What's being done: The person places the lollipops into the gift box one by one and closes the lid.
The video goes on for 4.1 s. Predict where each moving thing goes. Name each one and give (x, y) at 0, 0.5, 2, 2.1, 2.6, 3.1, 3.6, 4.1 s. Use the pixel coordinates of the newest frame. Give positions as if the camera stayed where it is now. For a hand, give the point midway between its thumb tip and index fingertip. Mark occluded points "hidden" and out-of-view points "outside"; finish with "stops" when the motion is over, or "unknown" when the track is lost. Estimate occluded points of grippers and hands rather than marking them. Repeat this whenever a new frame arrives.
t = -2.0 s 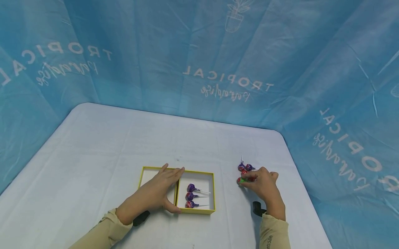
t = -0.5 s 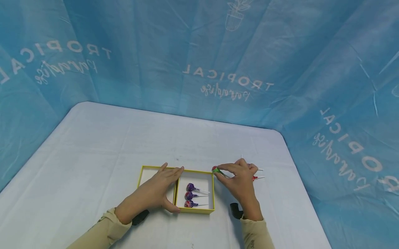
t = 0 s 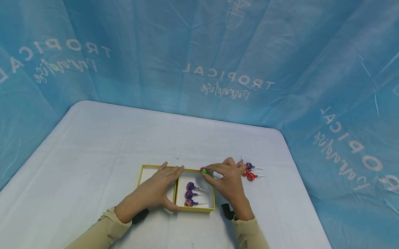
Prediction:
green-wrapped lollipop: (204, 171) (192, 177) (190, 181) stops
right hand: (204, 172) (193, 178) (191, 182) (192, 183) (192, 183) (196, 182) (213, 177) (231, 175)

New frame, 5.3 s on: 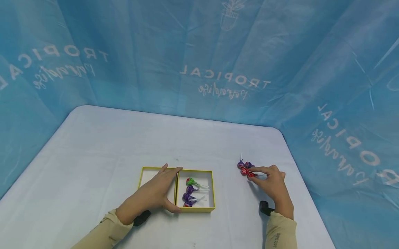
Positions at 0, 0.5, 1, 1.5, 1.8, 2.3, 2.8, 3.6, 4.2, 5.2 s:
red-wrapped lollipop: (251, 176) (251, 175) (251, 175) (251, 176) (251, 175) (250, 172) (234, 171) (216, 170) (202, 177) (190, 190)
right hand: (251, 175) (252, 176) (253, 178) (253, 179) (253, 178) (251, 175) (235, 173) (216, 172) (203, 178) (191, 193)

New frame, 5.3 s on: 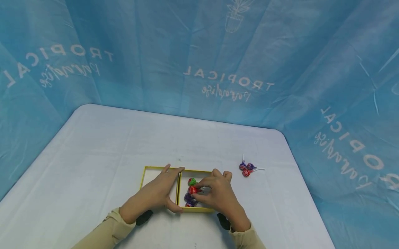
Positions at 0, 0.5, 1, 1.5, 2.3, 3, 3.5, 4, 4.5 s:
right hand: (193, 193) (193, 196) (195, 199) (196, 200) (206, 189) (231, 177) (239, 174) (244, 173) (247, 172)

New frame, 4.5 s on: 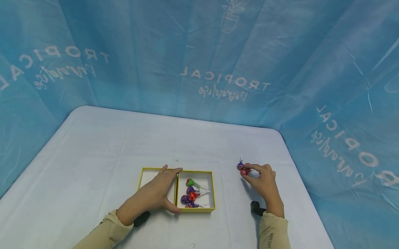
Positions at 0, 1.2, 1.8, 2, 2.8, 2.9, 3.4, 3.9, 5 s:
red-wrapped lollipop: (244, 172) (244, 172) (244, 172) (244, 172) (237, 170) (234, 170) (226, 170) (217, 171) (191, 182)
right hand: (245, 172) (246, 174) (246, 175) (246, 174) (237, 172) (235, 172) (226, 171) (217, 173) (191, 184)

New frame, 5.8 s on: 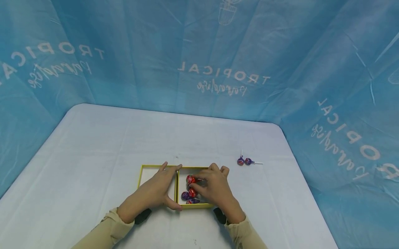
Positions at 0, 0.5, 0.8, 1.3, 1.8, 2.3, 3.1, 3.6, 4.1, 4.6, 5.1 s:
right hand: (191, 182) (191, 181) (192, 180) (192, 180) (194, 178) (204, 171) (239, 162) (250, 160) stops

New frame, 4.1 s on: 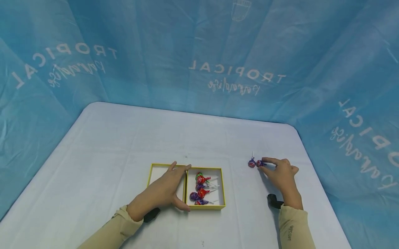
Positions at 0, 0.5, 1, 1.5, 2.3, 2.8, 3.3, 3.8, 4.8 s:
purple-wrapped lollipop: (260, 163) (259, 163) (260, 163) (257, 162) (246, 163) (235, 166) (224, 172) (214, 177) (201, 187)
right hand: (262, 164) (261, 164) (262, 165) (259, 164) (247, 164) (234, 167) (224, 173) (214, 179) (200, 188)

